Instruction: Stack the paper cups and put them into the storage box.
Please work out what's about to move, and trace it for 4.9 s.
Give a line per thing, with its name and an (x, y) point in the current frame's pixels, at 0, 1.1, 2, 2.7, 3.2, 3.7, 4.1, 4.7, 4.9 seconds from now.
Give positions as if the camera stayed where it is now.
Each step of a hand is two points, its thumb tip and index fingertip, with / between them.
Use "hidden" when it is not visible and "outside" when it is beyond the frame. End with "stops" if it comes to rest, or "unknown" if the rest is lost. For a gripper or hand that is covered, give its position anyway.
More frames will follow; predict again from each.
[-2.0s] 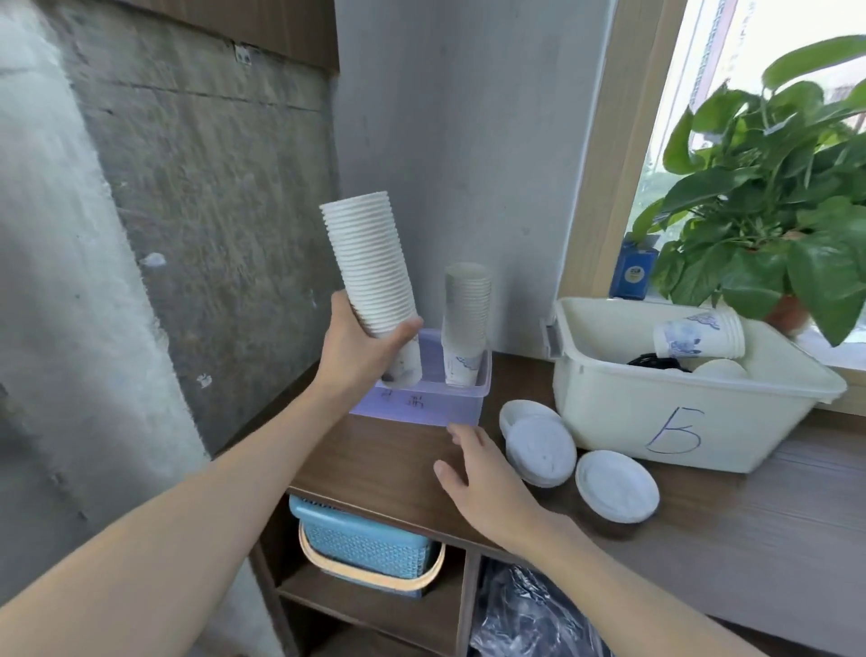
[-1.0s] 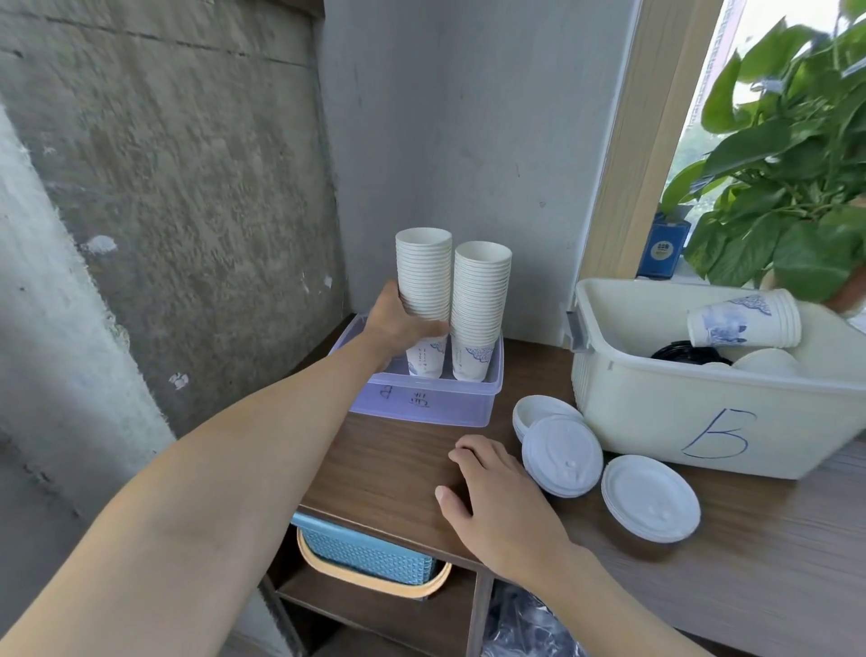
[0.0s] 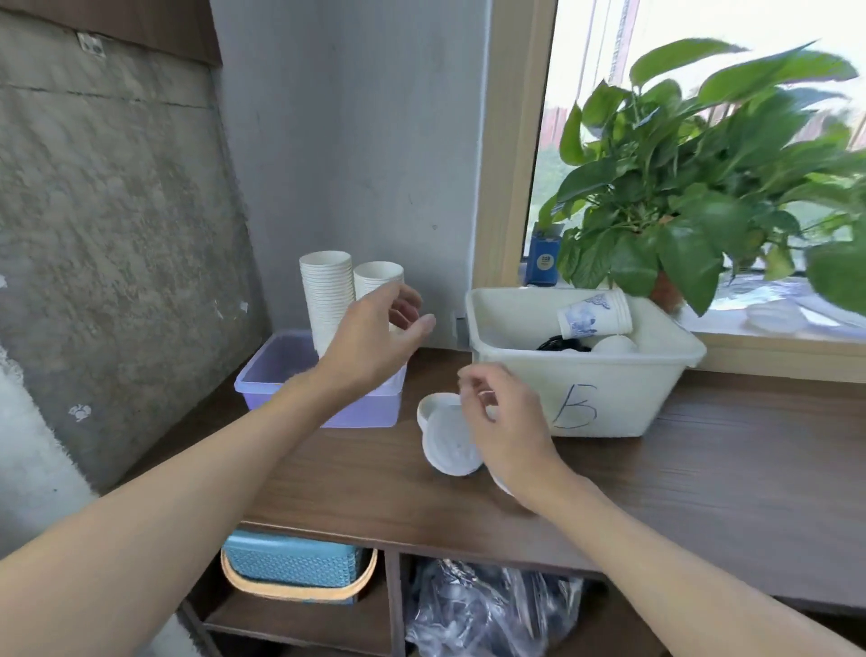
short stack of paper cups: (595, 316) (539, 296) (525, 304) (530, 301) (536, 299) (538, 299) (539, 299) (540, 306) (539, 307)
white paper cup: (614, 345) (614, 345) (615, 342) (564, 255) hidden hidden hidden hidden hidden
short stack of blue-patterned paper cups: hidden (582, 355) (582, 355) (582, 355) (582, 355) (580, 354) (590, 343) (603, 254) (597, 258)
left hand: (429, 320)/(421, 309) (555, 321)/(527, 272) (542, 322)/(533, 262) (541, 328)/(538, 246) (537, 329)/(549, 257) (538, 331)/(550, 259) (539, 331)/(551, 257) (543, 337)/(558, 257) (544, 338)/(558, 258)
right hand: (465, 388)/(454, 382) (567, 291)/(562, 279) (604, 334)/(603, 334) (577, 253)/(571, 260) (577, 292)/(579, 285) (571, 341)/(580, 328) (575, 330)/(583, 298) (569, 280)/(627, 213) (569, 284)/(621, 217)

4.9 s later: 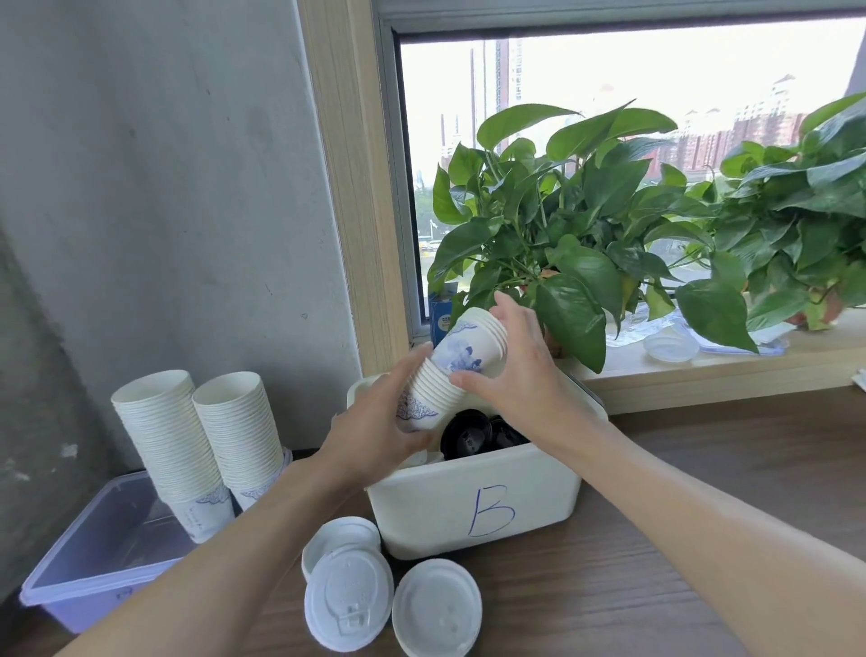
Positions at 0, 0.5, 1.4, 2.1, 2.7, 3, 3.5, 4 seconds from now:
tall stack of paper cups: (175, 455) (175, 455) (175, 455) (175, 455) (175, 455) (175, 455) (140, 440) (130, 429)
tall stack of paper cups: (241, 439) (241, 439) (241, 439) (241, 439) (241, 439) (241, 439) (204, 432) (196, 421)
purple plastic storage box: (131, 553) (131, 553) (131, 553) (131, 553) (141, 573) (139, 574) (130, 544) (132, 523)
short stack of paper cups: (429, 397) (426, 388) (234, 421) (2, 518) (94, 499) (74, 505) (34, 492) (44, 474)
short stack of blue-patterned paper cups: (471, 344) (443, 372) hidden hidden hidden hidden hidden hidden
left hand: (438, 435)/(436, 342) (437, 421)/(426, 329) (290, 452)/(250, 397) (98, 499)/(30, 464) (137, 497)/(111, 461) (124, 505)/(82, 449) (106, 525)/(61, 489) (100, 512)/(62, 488)
right hand: (450, 373)/(492, 289) (427, 386)/(425, 337) (297, 399)/(307, 379) (164, 546)/(185, 532) (185, 561)/(203, 562) (178, 550)/(198, 545) (161, 522)/(185, 507) (157, 503)/(187, 482)

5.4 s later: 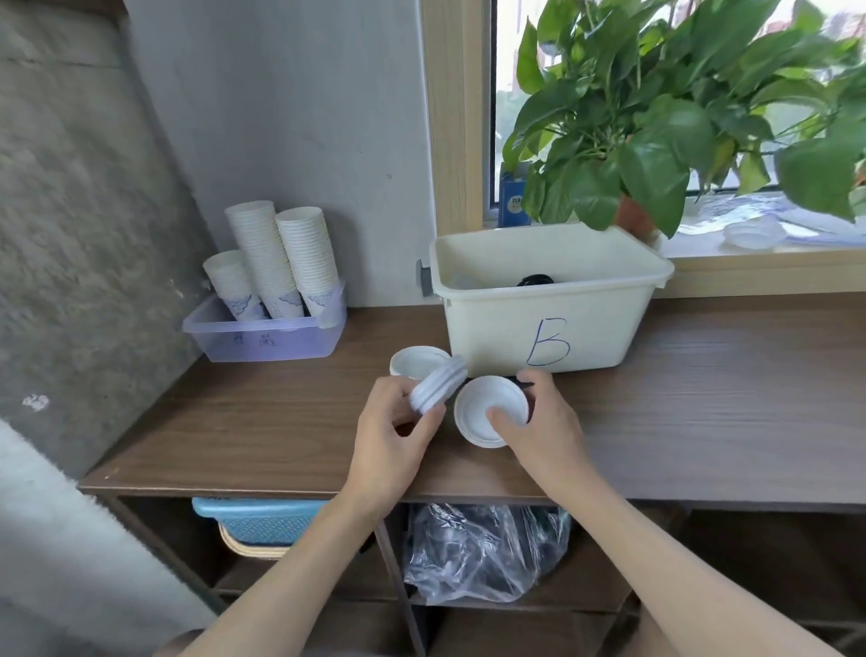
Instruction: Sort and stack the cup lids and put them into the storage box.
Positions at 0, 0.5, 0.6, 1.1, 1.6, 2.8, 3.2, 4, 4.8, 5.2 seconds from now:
stack of white cup lids: (437, 385) (476, 409) (477, 408) (478, 419) (477, 421) (467, 414) (470, 423) (471, 427) (466, 426) (463, 416)
left hand: (441, 406)/(431, 400) (480, 439)/(471, 432) (483, 439)/(479, 435) (473, 400)/(474, 384) (467, 402)/(465, 390) (462, 401)/(458, 390) (466, 412)/(463, 397) (463, 411)/(468, 398) (458, 411)/(463, 397) (455, 400)/(456, 390)
right hand: (492, 411)/(513, 377) (507, 379)/(491, 394) (494, 386)/(487, 388) (482, 407)/(485, 375) (481, 407)/(478, 385) (473, 399)/(468, 386) (476, 415)/(471, 394) (476, 414)/(467, 397) (473, 416)/(463, 399) (472, 398)/(466, 388)

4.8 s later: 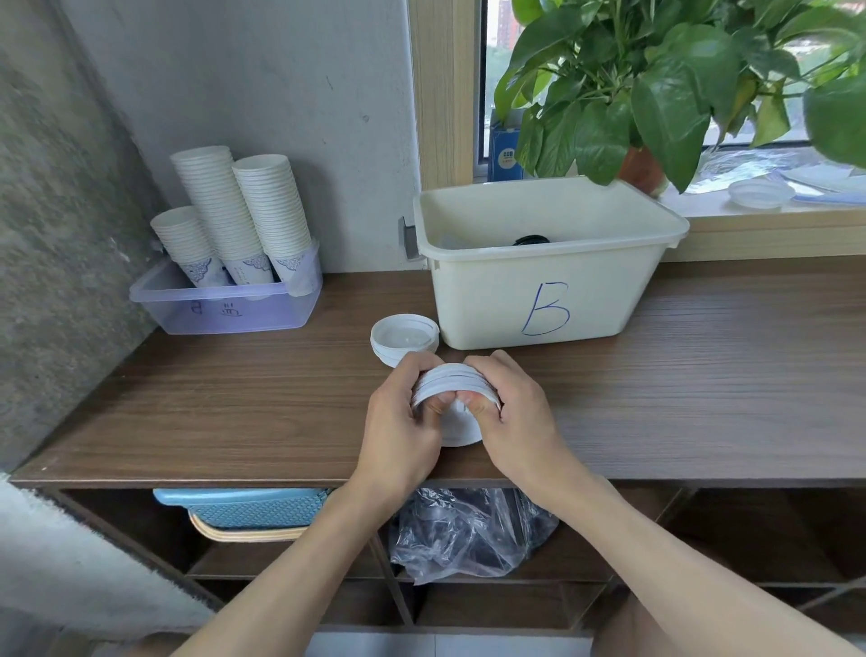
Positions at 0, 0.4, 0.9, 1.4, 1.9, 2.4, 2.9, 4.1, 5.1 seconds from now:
stack of white cup lids: (456, 402) (454, 392) (453, 388) (455, 400) (453, 386) (450, 398) (446, 382) (453, 393) (451, 391)
left hand: (449, 387)/(454, 372) (445, 374)/(446, 364) (445, 368)/(444, 348) (447, 387)/(442, 380) (439, 372)/(444, 353) (449, 383)/(443, 375) (438, 377)/(432, 356) (451, 386)/(443, 375) (450, 371)/(448, 359)
right hand: (465, 392)/(453, 374) (464, 373)/(457, 361) (462, 374)/(457, 357) (463, 386)/(461, 380) (466, 366)/(456, 359) (457, 375)/(456, 372) (459, 369)/(453, 352) stops

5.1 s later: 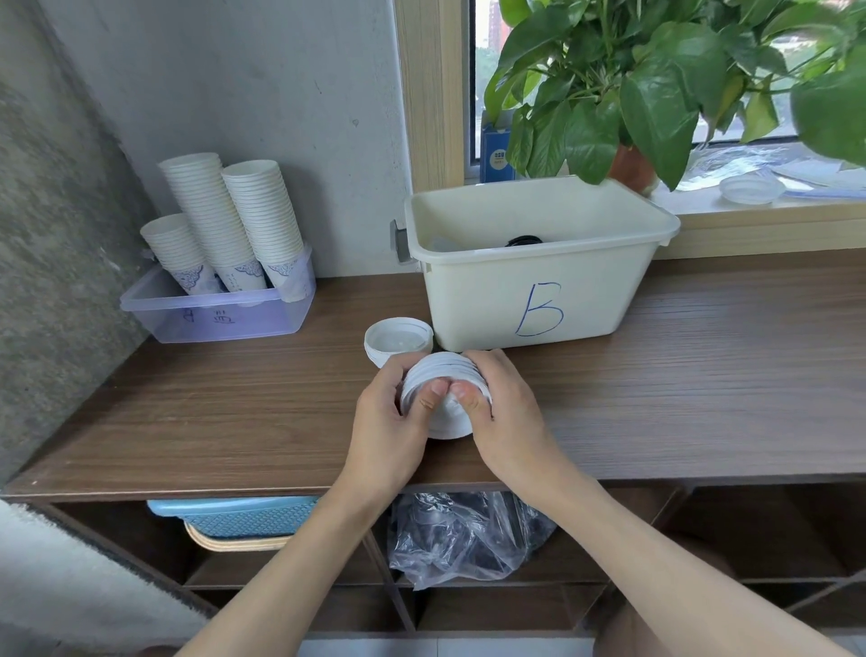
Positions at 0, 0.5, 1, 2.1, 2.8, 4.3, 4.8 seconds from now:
stack of white cup lids: (445, 394) (443, 395) (450, 399) (320, 382) (344, 388) (388, 389) (388, 400)
stack of white cup lids: (398, 341) (398, 341) (398, 341) (395, 348) (373, 363) (384, 400) hidden
left hand: (443, 374)/(442, 362) (432, 385)/(431, 379) (444, 385)/(451, 366) (300, 381)/(300, 336) (320, 380)/(336, 339) (383, 384)/(364, 341) (381, 385)/(380, 358)
right hand: (455, 377)/(448, 356) (449, 385)/(446, 369) (457, 385)/(462, 388) (404, 376)/(416, 374) (387, 404)/(415, 400) (389, 377)/(391, 343) (386, 386)/(390, 367)

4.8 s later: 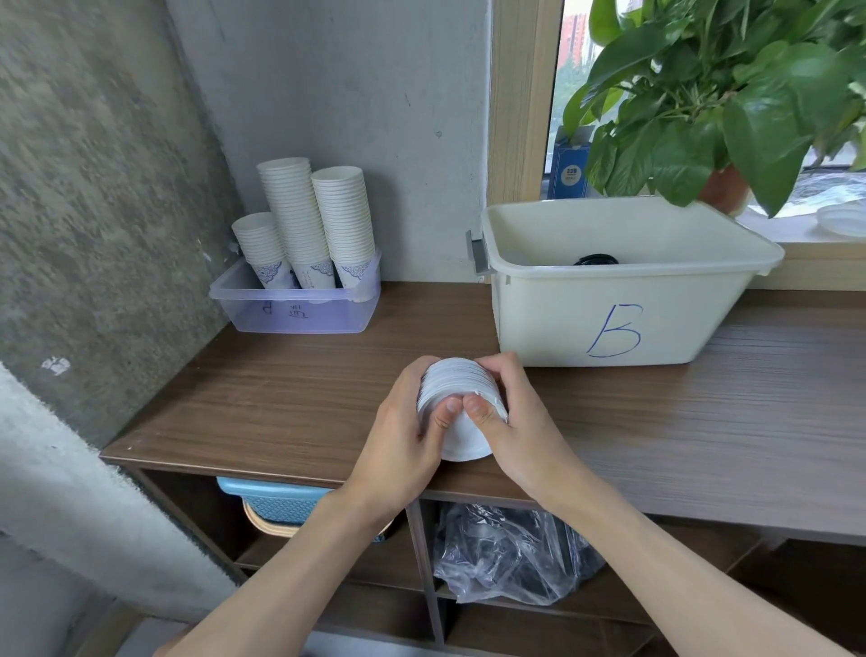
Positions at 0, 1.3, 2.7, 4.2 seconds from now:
left hand: (456, 392)/(457, 366) (446, 398)/(429, 371) (452, 384)/(440, 362) (451, 390)/(427, 373)
right hand: (460, 394)/(466, 376) (456, 398)/(465, 377) (464, 383)/(465, 354) (456, 380)/(457, 354)

